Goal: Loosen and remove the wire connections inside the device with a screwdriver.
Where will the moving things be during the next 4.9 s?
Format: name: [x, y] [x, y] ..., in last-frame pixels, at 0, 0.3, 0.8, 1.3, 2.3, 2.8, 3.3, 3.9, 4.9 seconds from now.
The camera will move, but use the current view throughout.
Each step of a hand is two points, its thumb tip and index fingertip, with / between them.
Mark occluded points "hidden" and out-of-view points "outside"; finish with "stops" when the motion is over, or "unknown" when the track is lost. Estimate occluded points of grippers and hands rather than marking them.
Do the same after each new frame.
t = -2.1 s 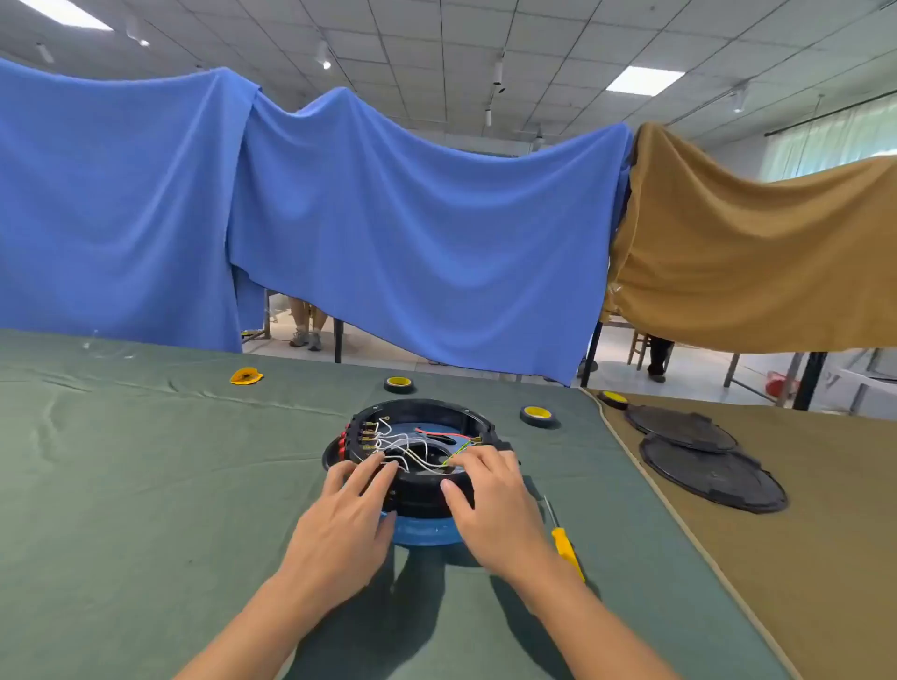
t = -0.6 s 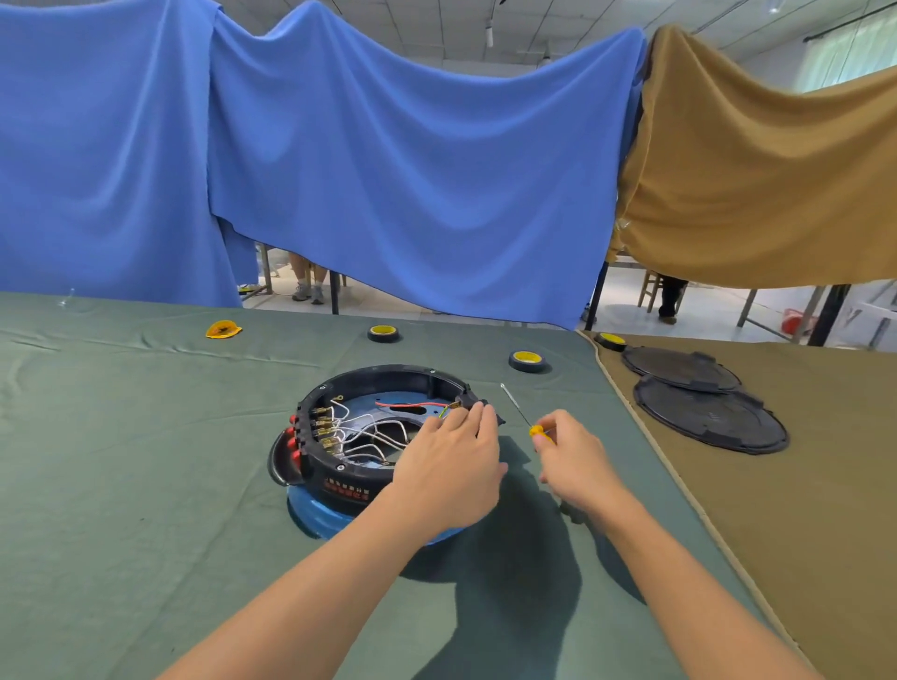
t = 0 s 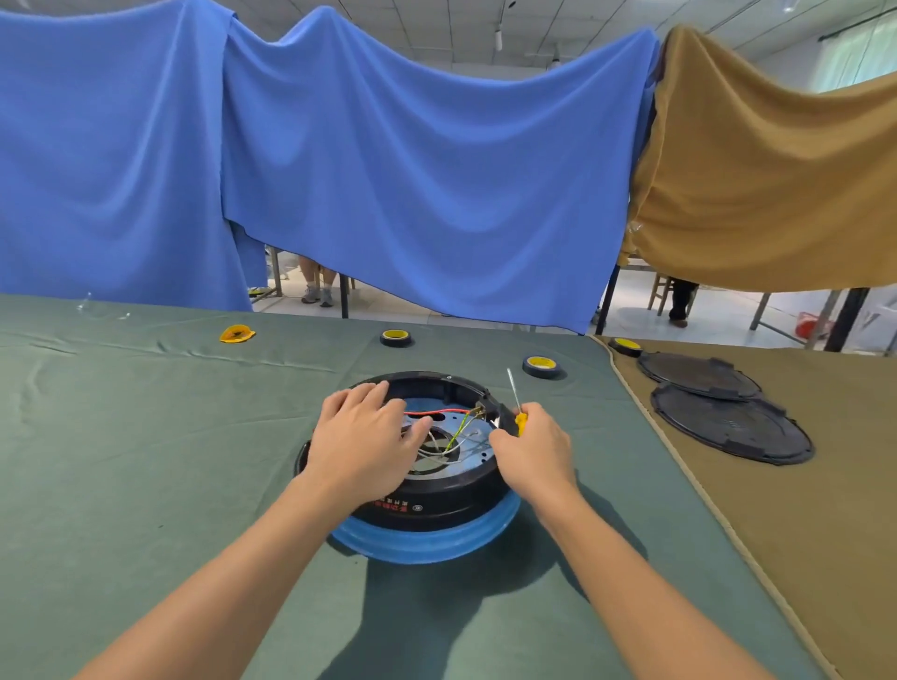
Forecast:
round black and blue appliance with exposed wiring: [418, 463] [432, 461] [421, 449] [435, 457] [452, 523] [447, 489] [435, 477] [430, 477] [435, 496]
yellow-handled screwdriver: [521, 418] [530, 410] [477, 399] [533, 417] [533, 419] [527, 406] [545, 420] [565, 424] [550, 415]
left hand: [424, 409]/[401, 407] [386, 398]/[378, 410] [363, 412]/[348, 390] [364, 393]/[373, 405] [453, 417]/[414, 431] [413, 399]/[374, 419] [435, 418]/[404, 397] [507, 451]/[515, 399] [500, 447]/[490, 392]
right hand: [497, 426]/[507, 420] [519, 423]/[520, 411] [474, 397]/[478, 394] [509, 419]/[534, 460] [502, 425]/[544, 439] [522, 414]/[545, 425] [522, 409]/[541, 437] [551, 421]/[546, 426] [548, 414]/[526, 407]

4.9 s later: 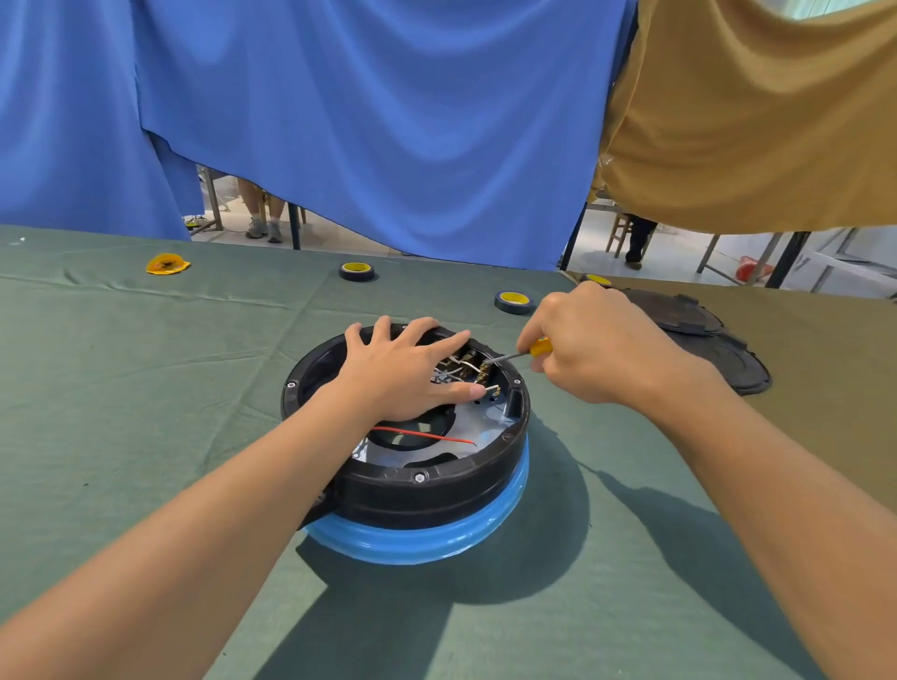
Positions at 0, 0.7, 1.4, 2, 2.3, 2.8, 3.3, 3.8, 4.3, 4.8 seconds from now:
yellow-handled screwdriver: [537, 349] [537, 345] [536, 342] [535, 343] [532, 336] [546, 341] [553, 351] [547, 366] [550, 358] [547, 332]
right hand: [535, 349]/[509, 341] [524, 351]/[520, 354] [525, 346]/[519, 350] [531, 348]/[530, 349] [526, 337]/[520, 343] [539, 343]/[539, 352] [534, 351]/[526, 357] [530, 364]/[544, 382] [537, 357]/[532, 366] [538, 339]/[536, 346]

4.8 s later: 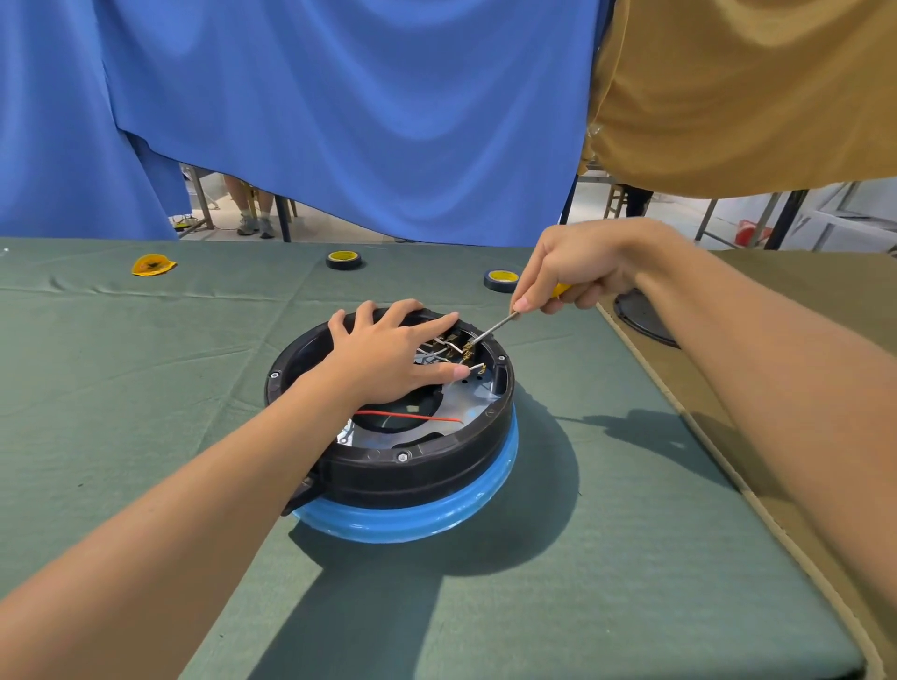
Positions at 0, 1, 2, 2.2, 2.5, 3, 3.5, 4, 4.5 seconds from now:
round black and blue appliance with exposed wiring: [394, 423] [393, 424] [395, 425] [394, 425] [392, 425] [392, 425] [388, 435] [384, 443] [400, 436]
yellow-handled screwdriver: [530, 306] [507, 295] [524, 298] [520, 293] [518, 301] [529, 295] [523, 295] [503, 295] [471, 300]
left hand: [466, 365]/[456, 312] [466, 362]/[455, 310] [464, 362]/[455, 310] [464, 363]/[455, 310] [464, 364]/[455, 311] [462, 361]/[454, 309] [438, 370]/[424, 308] [393, 355]/[383, 313] [410, 353]/[382, 309]
right hand: [521, 314]/[520, 321] [478, 278]/[516, 249] [554, 239]/[557, 258] [546, 233]/[551, 249] [542, 260]/[539, 275] [557, 243]/[555, 265] [551, 239]/[550, 261] [528, 235]/[530, 260] [466, 250]/[485, 266]

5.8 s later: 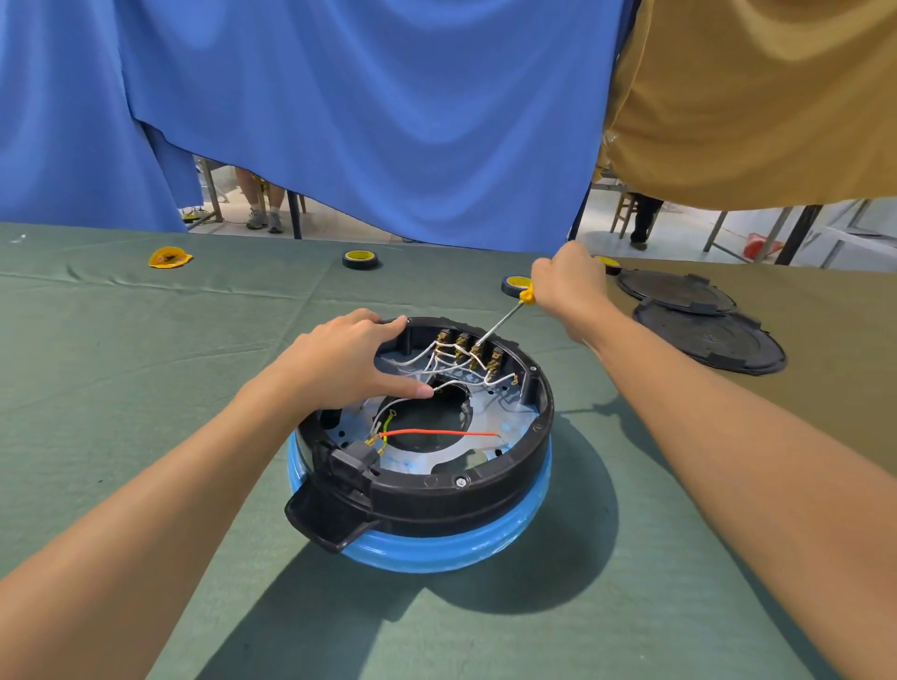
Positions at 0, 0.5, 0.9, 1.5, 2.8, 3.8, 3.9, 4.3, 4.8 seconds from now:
yellow-handled screwdriver: [527, 297] [521, 287] [502, 287] [503, 287] [532, 298] [524, 293] [519, 292] [541, 289] [542, 305]
right hand: [555, 268]/[554, 276] [537, 225]/[547, 239] [502, 231]/[510, 240] [514, 226]/[518, 237] [570, 265]/[568, 266] [562, 245]/[561, 249] [538, 240]/[538, 247] [570, 230]/[574, 240] [578, 260]/[578, 267]

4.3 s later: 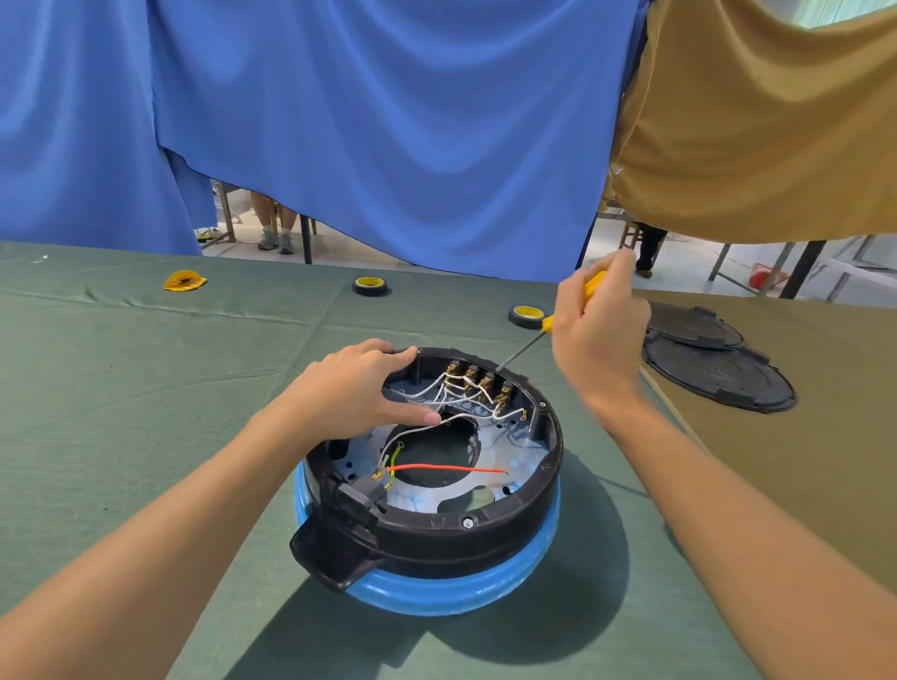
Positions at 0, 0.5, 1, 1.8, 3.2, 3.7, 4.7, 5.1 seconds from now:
yellow-handled screwdriver: [549, 325] [551, 340] [539, 328] [542, 328] [551, 336] [526, 346] [517, 339] [491, 339]
right hand: [579, 268]/[583, 279] [587, 297]/[586, 304] [565, 284]/[564, 288] [574, 288]/[572, 288] [573, 303]/[572, 307] [560, 309]/[556, 316] [536, 280]/[537, 291] [495, 286]/[498, 298]

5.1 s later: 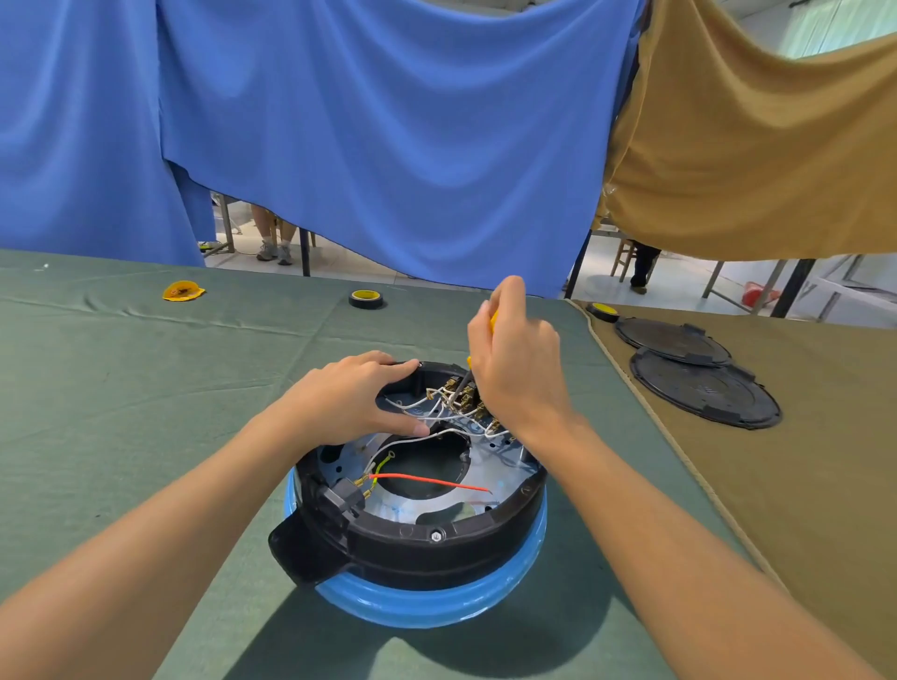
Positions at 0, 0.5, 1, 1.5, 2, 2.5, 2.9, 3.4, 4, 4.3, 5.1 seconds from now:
round black and blue appliance with exposed wiring: [416, 489] [418, 484] [420, 486] [424, 476] stops
yellow-handled screwdriver: [481, 353] [531, 365] [540, 392] [536, 391] [533, 364] [525, 369] [529, 356] [544, 358] [530, 371] [533, 374] [554, 376]
left hand: [431, 427]/[420, 354] [432, 402]/[407, 352] [382, 415]/[333, 413] [383, 408]/[349, 396] [391, 422]/[351, 392] [392, 425]/[351, 393] [393, 425]/[353, 392] [396, 427]/[354, 390] [397, 427]/[355, 393] [401, 431]/[358, 391] [404, 426]/[366, 373]
right hand: [485, 303]/[488, 314] [531, 324]/[560, 336] [505, 383]/[550, 385] [515, 371]/[522, 398] [526, 359]/[536, 371] [526, 358]/[534, 369] [522, 357]/[542, 365] [531, 360]/[540, 371] [532, 368]/[555, 374] [522, 369]/[529, 388] [544, 372]/[545, 390]

